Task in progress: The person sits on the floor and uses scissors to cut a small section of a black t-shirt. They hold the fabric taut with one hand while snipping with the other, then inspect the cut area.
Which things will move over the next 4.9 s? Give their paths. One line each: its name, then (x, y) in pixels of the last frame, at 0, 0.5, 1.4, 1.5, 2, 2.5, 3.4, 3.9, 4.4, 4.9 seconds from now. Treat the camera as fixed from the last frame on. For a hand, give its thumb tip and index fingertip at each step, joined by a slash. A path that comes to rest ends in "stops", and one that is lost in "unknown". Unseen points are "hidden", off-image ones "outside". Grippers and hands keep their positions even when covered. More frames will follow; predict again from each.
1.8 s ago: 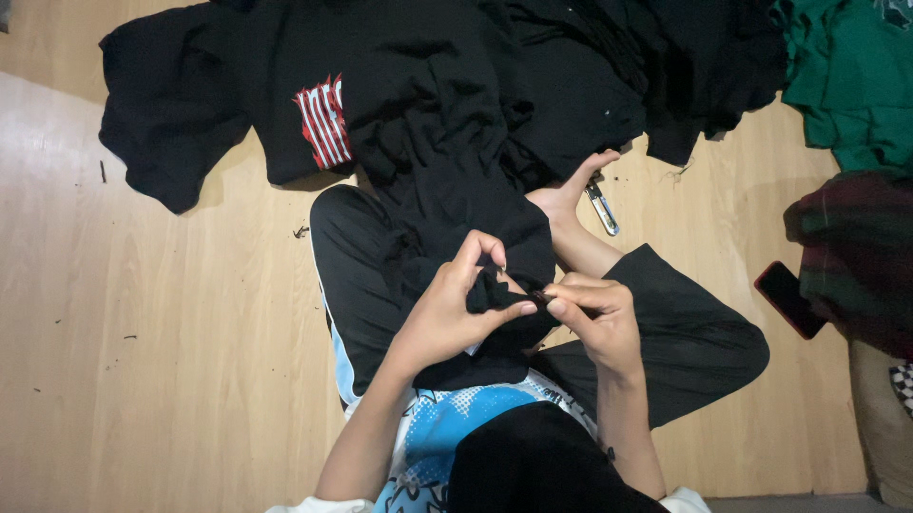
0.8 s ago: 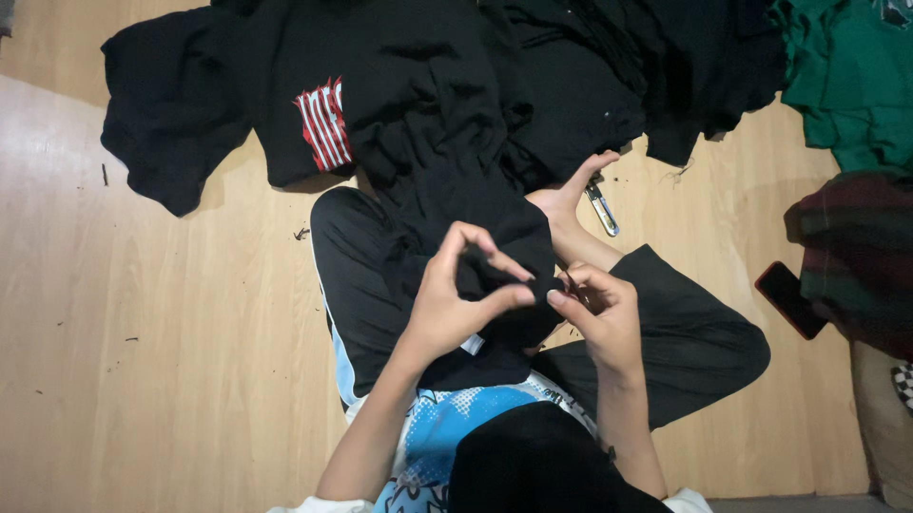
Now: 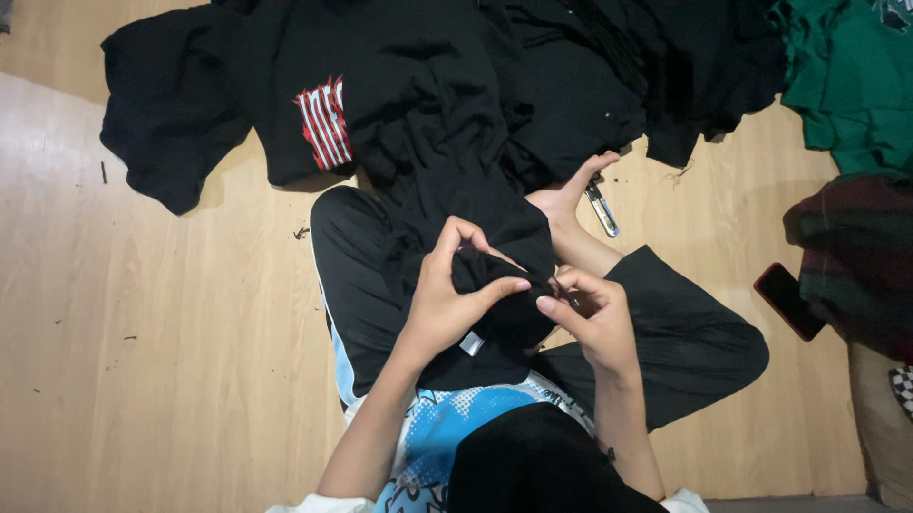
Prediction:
left hand: (523, 292)/(482, 262) (523, 294)/(483, 263) (521, 292)/(480, 260) (520, 292)/(479, 260) (520, 297)/(479, 262) (520, 300)/(479, 266) (524, 303)/(483, 269) (539, 313)/(471, 263) (535, 294)/(504, 287) (528, 307)/(508, 273)
right hand: (535, 307)/(553, 315) (549, 299)/(535, 301) (540, 308)/(530, 303) (542, 306)/(530, 297) (544, 307)/(534, 292) (550, 310)/(541, 298) (555, 295)/(545, 280) (540, 307)/(554, 303) (538, 306)/(549, 301) (564, 306)/(557, 293)

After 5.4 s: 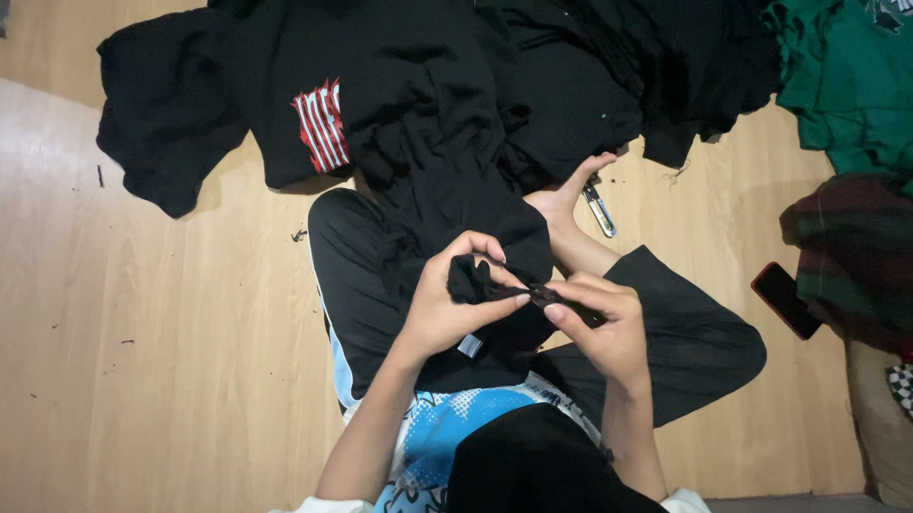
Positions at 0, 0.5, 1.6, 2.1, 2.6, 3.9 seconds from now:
small black thread scissors: (549, 298) (543, 301) (544, 300) (547, 300) (538, 303) (595, 287)
left hand: (529, 314)/(513, 276) (527, 317)/(513, 275) (525, 320)/(514, 276) (524, 318)/(512, 274) (526, 323)/(516, 279) (472, 275)/(468, 236)
right hand: (545, 313)/(542, 296) (545, 313)/(535, 299) (547, 308)/(531, 301) (549, 309)/(532, 308) (541, 316)/(528, 306) (564, 294)/(570, 284)

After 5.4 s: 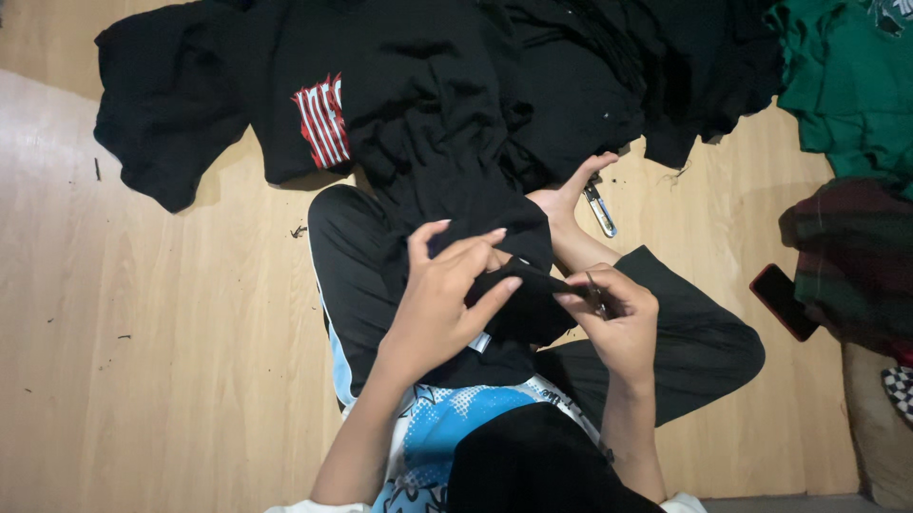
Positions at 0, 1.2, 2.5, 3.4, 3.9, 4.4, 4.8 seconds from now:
small black thread scissors: (595, 295) (548, 294) stops
left hand: (521, 291)/(497, 295) (527, 310)/(499, 316) (524, 314)/(496, 318) (525, 315)/(498, 319) stops
right hand: (558, 299)/(566, 293) (552, 308)/(546, 290) (551, 311)/(543, 294) (550, 315)/(544, 297) stops

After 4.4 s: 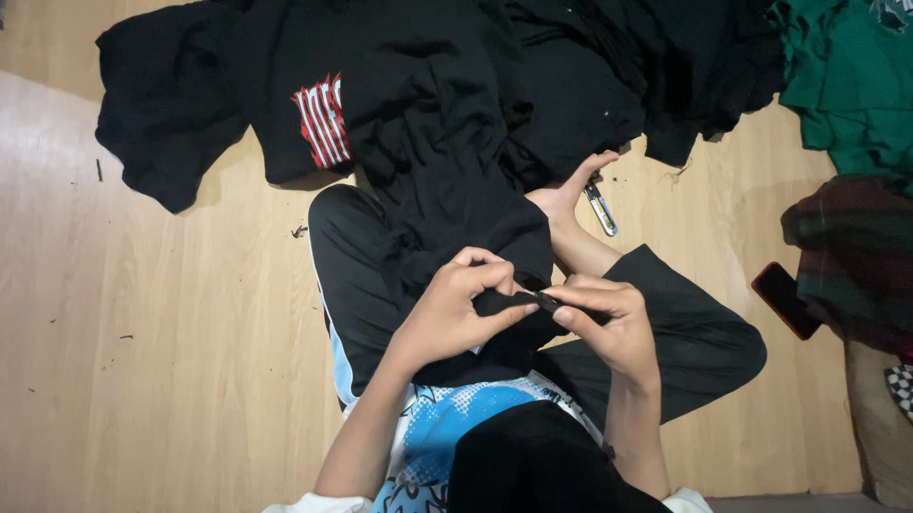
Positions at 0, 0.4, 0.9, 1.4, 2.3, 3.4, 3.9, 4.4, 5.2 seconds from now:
right hand: (551, 317)/(543, 299) (555, 312)/(542, 302) (555, 317)/(543, 305) (547, 320)/(538, 303) (547, 316)/(539, 306) (561, 309)/(546, 281) stops

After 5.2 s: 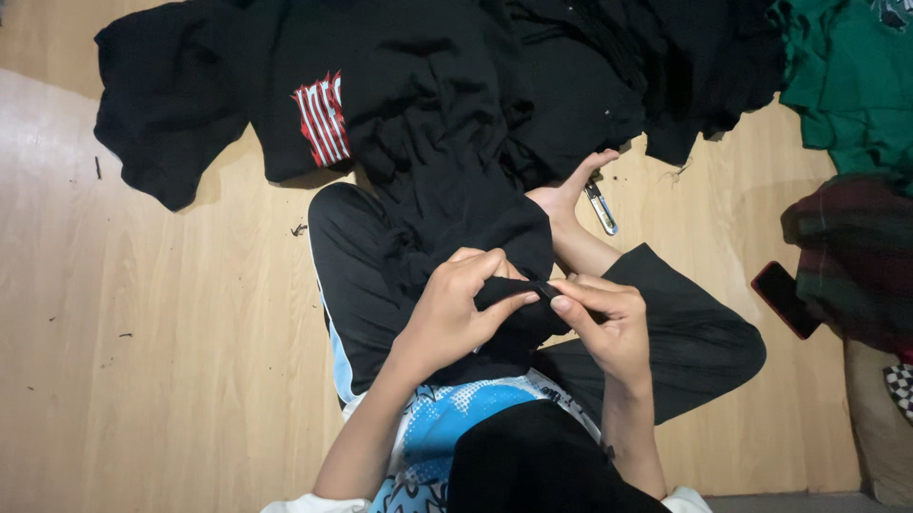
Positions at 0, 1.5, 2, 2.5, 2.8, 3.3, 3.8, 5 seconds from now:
small black thread scissors: (551, 291) (550, 294) (563, 294) (617, 284) (566, 348) (585, 340) (619, 273) (601, 193)
left hand: (532, 302)/(503, 313) (536, 311)/(507, 315) (504, 266)/(484, 288) (472, 249)/(443, 277) (535, 316)/(486, 236) (520, 289)/(514, 303) (485, 269)/(483, 253) (430, 223)/(429, 200)
right hand: (554, 304)/(545, 285) (553, 307)/(539, 293) (527, 318)/(553, 317) (576, 280)/(586, 278) (588, 318)/(565, 318) (552, 334)/(572, 312) (592, 271)/(591, 271) (579, 191)/(589, 182)

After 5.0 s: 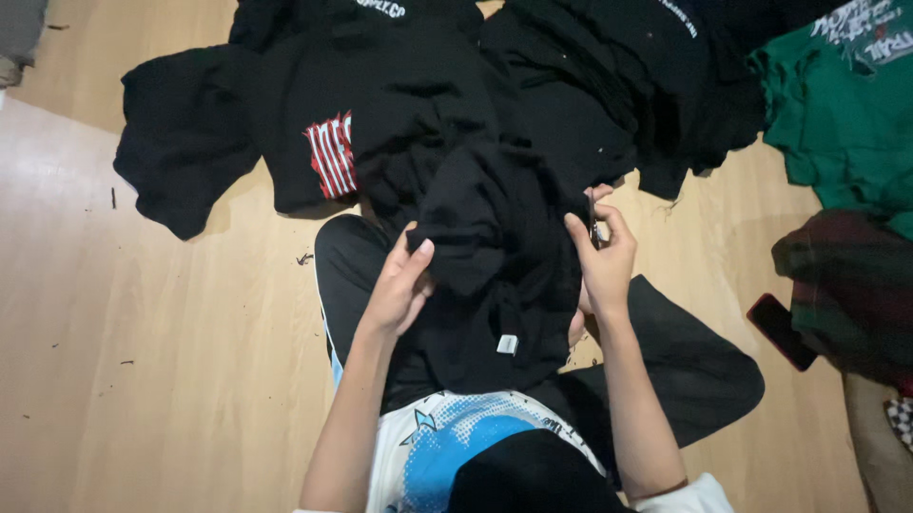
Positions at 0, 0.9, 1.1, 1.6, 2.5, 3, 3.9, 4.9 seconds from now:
small black thread scissors: (593, 224) (568, 248) (569, 245) (573, 277) (553, 301) (554, 305) (567, 321) (553, 320)
left hand: (432, 252)/(431, 231) (493, 278)/(495, 226) (500, 277)/(507, 227) (513, 274)/(514, 241) (529, 278)/(552, 267) (531, 284)/(555, 273) (531, 288)/(558, 273) (537, 296)/(556, 282)
right hand: (573, 222)/(582, 214) (538, 257)/(539, 249) (547, 256)/(541, 256) (539, 279)/(544, 273) (562, 312)/(558, 295) (566, 317)/(561, 304) (567, 332)/(562, 309) (561, 331)/(555, 313)

